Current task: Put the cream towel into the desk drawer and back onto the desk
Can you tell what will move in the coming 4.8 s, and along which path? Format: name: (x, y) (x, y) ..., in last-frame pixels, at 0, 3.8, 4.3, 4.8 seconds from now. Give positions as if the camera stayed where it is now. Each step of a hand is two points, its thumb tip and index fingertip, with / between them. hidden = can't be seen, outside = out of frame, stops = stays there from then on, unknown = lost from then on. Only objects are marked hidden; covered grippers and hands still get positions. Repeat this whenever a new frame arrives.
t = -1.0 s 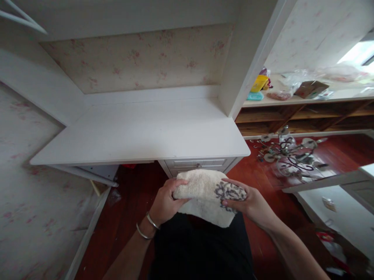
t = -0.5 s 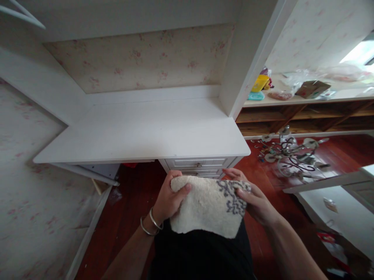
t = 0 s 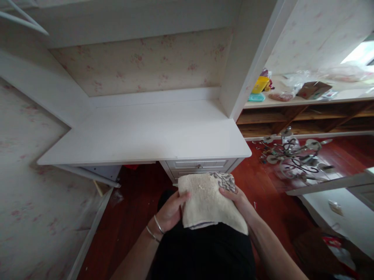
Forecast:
cream towel with dark floral pattern: (209, 202) (170, 138) stops
white-fronted wooden desk drawer: (200, 165) (200, 165) (197, 163) (204, 171)
left hand: (190, 194)/(194, 188) (144, 146)/(138, 143) stops

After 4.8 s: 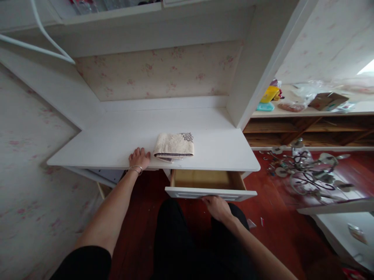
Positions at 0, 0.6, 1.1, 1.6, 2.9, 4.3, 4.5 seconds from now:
cream towel with dark floral pattern: (174, 145) (177, 145) (176, 144) (184, 157) (195, 178) (229, 225) (217, 220)
white-fronted wooden desk drawer: (209, 185) (210, 208) (210, 214) stops
left hand: (149, 153)/(144, 149) (176, 152)/(173, 143) (172, 153)/(175, 143) (180, 165)/(184, 157) (193, 189)/(199, 176) (239, 243)/(237, 237) (225, 232)/(225, 225)
right hand: (204, 198)/(204, 204) (211, 243)/(208, 251) (213, 259)/(210, 266) (213, 258)/(209, 265) (214, 258)/(210, 264) (213, 258)/(209, 260) (213, 258)/(209, 260)

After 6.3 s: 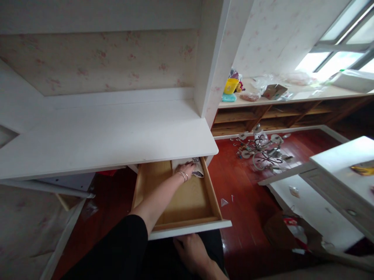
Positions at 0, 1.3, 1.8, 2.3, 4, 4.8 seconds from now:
cream towel with dark floral pattern: (189, 167) (166, 207) (162, 183) (162, 172) (172, 217) (197, 195)
left hand: (190, 173)/(197, 166) (166, 218)/(175, 210) (161, 190)/(170, 184) (162, 174)/(165, 176) (170, 227)/(178, 224) (203, 193)/(203, 190)

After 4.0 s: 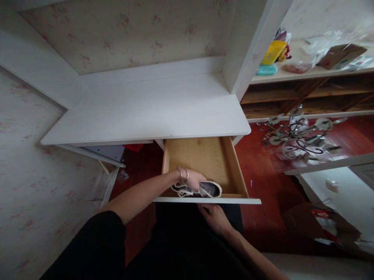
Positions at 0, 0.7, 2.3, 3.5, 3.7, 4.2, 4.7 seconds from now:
cream towel with dark floral pattern: (199, 187) (222, 173) hidden (171, 174) (166, 176) (173, 151) (175, 151)
left hand: (198, 195)/(205, 194) (230, 171)/(230, 168) unknown

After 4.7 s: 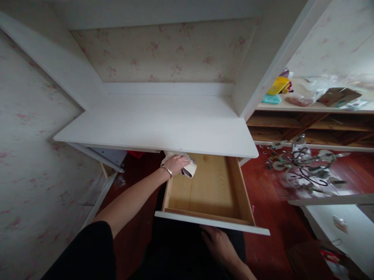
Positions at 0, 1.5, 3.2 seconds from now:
cream towel with dark floral pattern: (182, 164) (191, 133) (191, 133)
white-fronted wooden desk drawer: (207, 193) (209, 192) (203, 160)
left hand: (182, 165)/(189, 164) (160, 137)/(159, 133) unknown
right hand: (205, 233)/(200, 226) (205, 225)/(202, 222) (248, 146)/(253, 146)

